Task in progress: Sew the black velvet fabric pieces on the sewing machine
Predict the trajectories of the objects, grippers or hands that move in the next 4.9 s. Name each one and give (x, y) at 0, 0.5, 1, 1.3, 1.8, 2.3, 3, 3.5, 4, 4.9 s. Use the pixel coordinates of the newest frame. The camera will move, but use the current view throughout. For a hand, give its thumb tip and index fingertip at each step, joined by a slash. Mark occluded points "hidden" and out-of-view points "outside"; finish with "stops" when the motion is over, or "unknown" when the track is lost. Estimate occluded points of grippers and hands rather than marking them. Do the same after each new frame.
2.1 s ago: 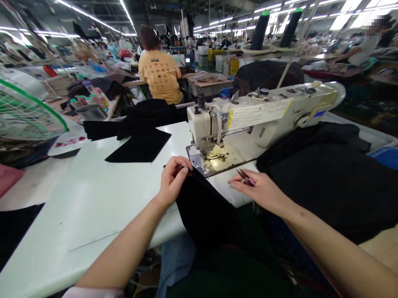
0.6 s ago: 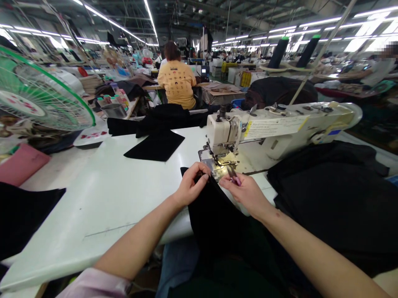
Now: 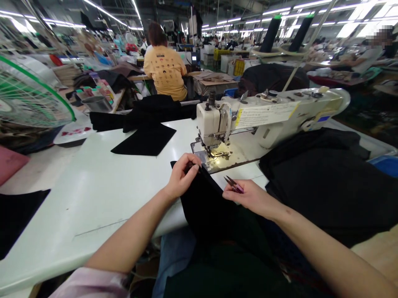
black velvet fabric piece: (205, 203) (206, 204) (206, 204) (205, 203) (205, 204) (204, 206) (206, 196) (221, 208) (213, 202) (189, 194)
pink thread snips: (234, 185) (266, 199) (238, 194) (256, 195) (238, 191) (256, 188) (266, 169) (247, 177) (247, 168) (245, 162)
left hand: (199, 165)/(198, 167) (200, 166)/(198, 167) (201, 168)/(199, 169) (200, 167)/(198, 168) (200, 168)/(199, 170) (201, 173)/(201, 169) (196, 161)/(193, 161) (233, 175)/(228, 168) (196, 166)/(192, 164) (191, 194)/(189, 177)
right hand: (221, 193)/(228, 197) (253, 201)/(272, 209) (229, 196)/(228, 201) (249, 200)/(250, 203) (226, 195)/(233, 203) (241, 190)/(250, 198) (258, 171)/(261, 178) (235, 172)/(229, 171) (241, 169)/(242, 173) (197, 190)/(190, 176)

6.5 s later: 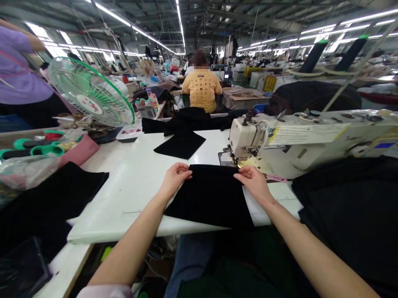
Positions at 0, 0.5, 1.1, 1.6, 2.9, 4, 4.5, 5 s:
left hand: (194, 171)/(188, 169) (195, 172)/(191, 169) (196, 175)/(191, 171) (198, 173)/(193, 172) (198, 177)/(203, 177) (200, 177)/(201, 174) (201, 175)/(205, 156) (194, 169)/(190, 165)

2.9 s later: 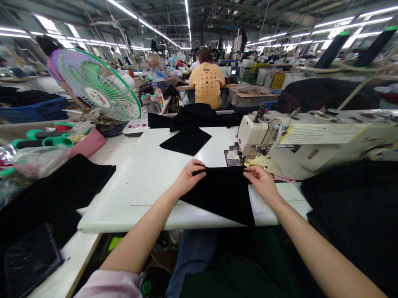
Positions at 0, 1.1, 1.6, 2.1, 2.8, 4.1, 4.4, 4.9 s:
left hand: (204, 173)/(209, 173) (206, 173)/(208, 171) (207, 171)/(212, 153) (200, 165)/(196, 161) (199, 163)/(197, 162) (201, 162)/(194, 159) (202, 162)/(194, 160) (199, 170)/(200, 171)
right hand: (243, 172)/(245, 171) (244, 171)/(244, 171) (244, 171)/(244, 170) (244, 172)/(245, 171) (246, 173)/(245, 171) (248, 169)/(249, 169) (248, 169)/(249, 164) (244, 174)/(244, 166)

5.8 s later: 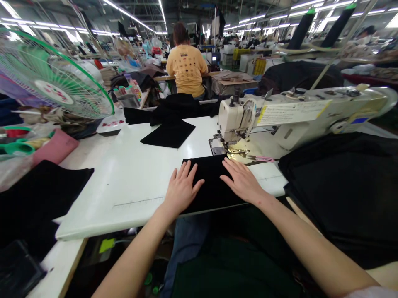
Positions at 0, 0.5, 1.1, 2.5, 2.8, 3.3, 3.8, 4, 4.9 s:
black velvet fabric piece: (210, 184) (207, 184) (207, 184) (206, 185) (209, 186) (211, 182) (210, 182) (210, 181) (208, 166)
left hand: (201, 180)/(197, 165) (186, 161)/(182, 162) (184, 158)/(182, 156) (221, 154)/(223, 155) (221, 152)/(222, 152) (222, 150)/(221, 147) (222, 149)/(221, 147) (222, 149)/(222, 147) (230, 191)/(235, 186)
right hand: (221, 175)/(221, 162) (225, 155)/(225, 156) (235, 160)/(234, 158) (241, 202)/(234, 204) (246, 197)/(241, 199) (245, 192)/(241, 194) (248, 194)/(240, 194) (248, 194)/(240, 194) (246, 188)/(235, 184)

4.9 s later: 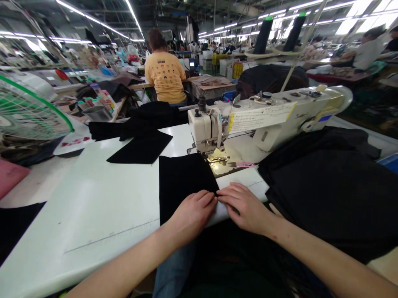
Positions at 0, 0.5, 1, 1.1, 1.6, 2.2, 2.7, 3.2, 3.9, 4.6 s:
black velvet fabric piece: (185, 184) (183, 168) (179, 158) (178, 157) (174, 155) (174, 197) (176, 193) (170, 189) (138, 190) (96, 142)
left hand: (211, 210)/(217, 202) (210, 191)/(212, 186) (205, 174)/(206, 173) (204, 171)/(206, 170) (201, 165)/(202, 157) (189, 170)/(192, 161) (190, 166)/(190, 158) (192, 208)/(198, 205) (131, 159)/(132, 157) (58, 108)/(69, 102)
right hand: (227, 204)/(215, 201) (221, 186)/(211, 184) (215, 171)/(206, 170) (215, 169)/(206, 168) (216, 177)/(209, 171) (210, 194)/(203, 191) (215, 197)/(211, 201) (214, 196)/(207, 192) (210, 188)/(208, 176) (216, 179)/(216, 172)

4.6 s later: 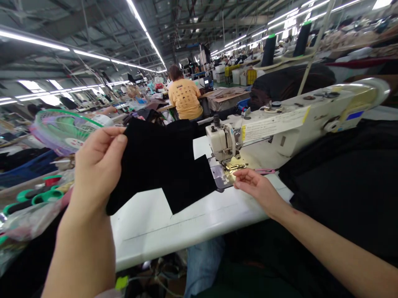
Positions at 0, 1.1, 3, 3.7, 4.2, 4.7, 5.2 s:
black velvet fabric piece: (149, 157) (186, 161) (261, 244) (183, 256) (195, 222) (194, 208) (201, 216)
black velvet fabric piece: (190, 184) (190, 184) (242, 275) hidden (190, 218) (190, 207) (193, 218)
left hand: (133, 139)/(136, 134) (197, 174)/(206, 164) (224, 203)/(221, 208) unknown
right hand: (234, 183)/(234, 177) (234, 192)/(231, 192) unknown

